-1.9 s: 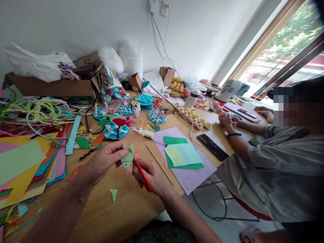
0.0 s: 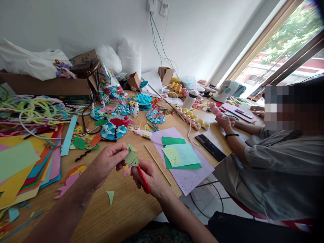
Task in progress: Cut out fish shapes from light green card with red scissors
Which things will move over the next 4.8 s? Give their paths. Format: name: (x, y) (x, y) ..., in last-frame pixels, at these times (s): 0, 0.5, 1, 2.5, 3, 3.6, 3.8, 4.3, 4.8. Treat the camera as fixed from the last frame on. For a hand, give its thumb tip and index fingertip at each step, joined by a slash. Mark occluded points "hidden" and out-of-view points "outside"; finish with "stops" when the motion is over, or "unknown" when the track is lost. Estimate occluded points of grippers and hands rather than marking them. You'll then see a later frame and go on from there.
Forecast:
light green fish cutout: (132, 157) (132, 157) (133, 156) (132, 158) (133, 160) (128, 165) (127, 166) (127, 167) (124, 169)
left hand: (132, 151)/(128, 159) (132, 151)/(129, 159) (133, 151)/(130, 159) (131, 152)/(127, 160) (133, 152)/(127, 162) (130, 155)/(126, 164) (130, 157)/(124, 165) stops
right hand: (128, 168)/(135, 176) (129, 167)/(135, 178) (130, 167)/(132, 177) (129, 167)/(133, 177) (130, 167)/(132, 176) (131, 169)/(136, 180) (132, 170)/(135, 181) (131, 170)/(136, 182) (133, 171)/(137, 183)

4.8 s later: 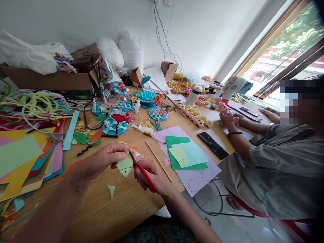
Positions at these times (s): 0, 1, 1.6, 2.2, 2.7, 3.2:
red scissors: (144, 172) (138, 183) (142, 168) (139, 166) (139, 174) (155, 176)
light green fish cutout: (125, 165) (112, 183) (125, 175) (125, 175) (80, 176) (73, 179)
left hand: (129, 155)/(125, 162) (118, 169)/(112, 175) (125, 165)/(122, 169) (120, 163)/(120, 166) (82, 170)/(80, 174) (95, 183)/(99, 178)
right hand: (134, 168)/(138, 179) (127, 183)/(138, 190) (129, 180)/(134, 169) (130, 174)/(135, 167) (132, 178)/(135, 176) (145, 180)/(148, 178)

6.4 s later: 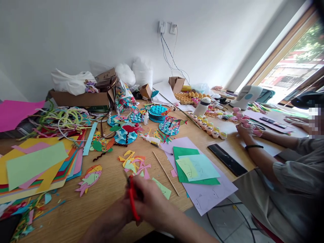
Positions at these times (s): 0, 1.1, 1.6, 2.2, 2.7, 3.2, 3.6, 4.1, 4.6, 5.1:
red scissors: (132, 198) (163, 188) (166, 189) (166, 191) (169, 191) (156, 174) (146, 170) (151, 177) (143, 164) (141, 169)
light green card with fish drawing: (162, 188) (162, 188) (162, 188) (159, 193) (159, 188) (136, 170) (123, 167) (120, 172) (109, 162) (111, 167)
left hand: (147, 204)/(148, 203) (144, 198)/(152, 197) (143, 196)/(151, 191) (155, 201)/(158, 184) (153, 196)/(158, 183) (138, 168)/(141, 166) (128, 164)/(129, 166) (131, 173)/(132, 174) (122, 164)/(121, 165) (128, 172)/(129, 172)
right hand: (130, 203)/(128, 196) (169, 196)/(165, 188) (169, 193)/(166, 187) (164, 197)/(165, 193) (167, 196)/(167, 192) (141, 181)/(149, 174) (134, 176)/(140, 169) (139, 182)/(145, 178) (130, 166)/(137, 165) (128, 175)/(135, 169)

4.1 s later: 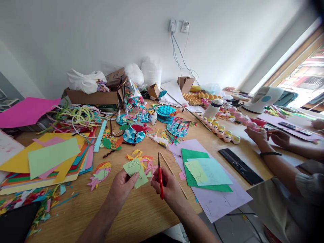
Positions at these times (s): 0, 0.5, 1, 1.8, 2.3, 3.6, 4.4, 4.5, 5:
red scissors: (160, 178) (153, 164) (151, 169) (155, 168) (148, 162) (156, 160) (152, 161) (152, 161) (145, 191)
light green card with fish drawing: (136, 172) (126, 161) (131, 167) (132, 161) (126, 157) (135, 158) (133, 168) (131, 166) (120, 157)
left hand: (142, 173)/(141, 173) (132, 163)/(131, 164) (138, 171)/(138, 171) (138, 165)/(138, 166) (132, 164)/(132, 166) (118, 158)/(122, 153) (139, 175)/(132, 184) (137, 171)/(130, 181) (129, 161)/(129, 164)
right hand: (149, 182)/(154, 178) (141, 166)/(147, 165) (138, 174)/(145, 169) (143, 172)/(148, 168) (136, 165)/(142, 160) (144, 168)/(150, 161) (148, 168)/(149, 166) (145, 165)/(147, 163) (137, 186)/(145, 196)

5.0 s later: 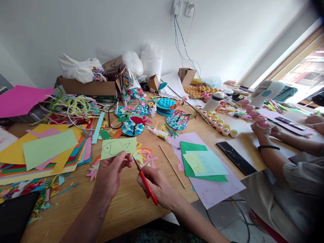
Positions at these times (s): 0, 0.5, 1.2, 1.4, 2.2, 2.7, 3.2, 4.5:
light green card with fish drawing: (119, 148) (122, 149) (124, 148) (124, 148) (124, 152) (124, 154) (124, 155) (131, 156)
left hand: (128, 153)/(129, 156) (131, 152)/(132, 154) (132, 153)/(133, 153) (133, 152)/(133, 154) (134, 155)/(134, 157) (134, 158)/(133, 160) (131, 157)/(131, 159) (132, 155)/(125, 156)
right hand: (137, 177)/(145, 186) (135, 171)/(142, 180) (135, 169)/(143, 180) (135, 169)/(144, 180) (137, 173)/(145, 182) (137, 175)/(148, 184) (137, 176)/(147, 185) (142, 173)/(143, 183)

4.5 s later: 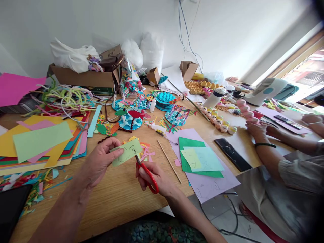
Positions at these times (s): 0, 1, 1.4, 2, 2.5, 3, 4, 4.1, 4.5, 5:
red scissors: (147, 175) (147, 177) (147, 177) (148, 178) (147, 179) (147, 179) (149, 180) (150, 179) (154, 165) (147, 154)
light green card with fish drawing: (127, 151) (131, 162) (131, 163) (130, 164) (129, 165) (131, 166) (134, 170) (135, 169) (136, 165) (132, 173)
left hand: (128, 150)/(121, 150) (133, 153)/(134, 156) (134, 154)/(135, 156) (134, 154)/(137, 154) (135, 155)/(137, 156) (138, 157)/(140, 156) (143, 161)/(144, 163) (143, 161)/(145, 163) (143, 158)/(142, 161) (142, 164)/(140, 163)
right hand: (138, 168)/(139, 178) (137, 169)/(138, 180) (139, 170)/(139, 180) (137, 171)/(141, 181) (135, 174)/(144, 182) (137, 171)/(145, 182) (138, 173)/(145, 181) (140, 171)/(146, 180) (147, 161)/(150, 169) (138, 164)/(145, 157)

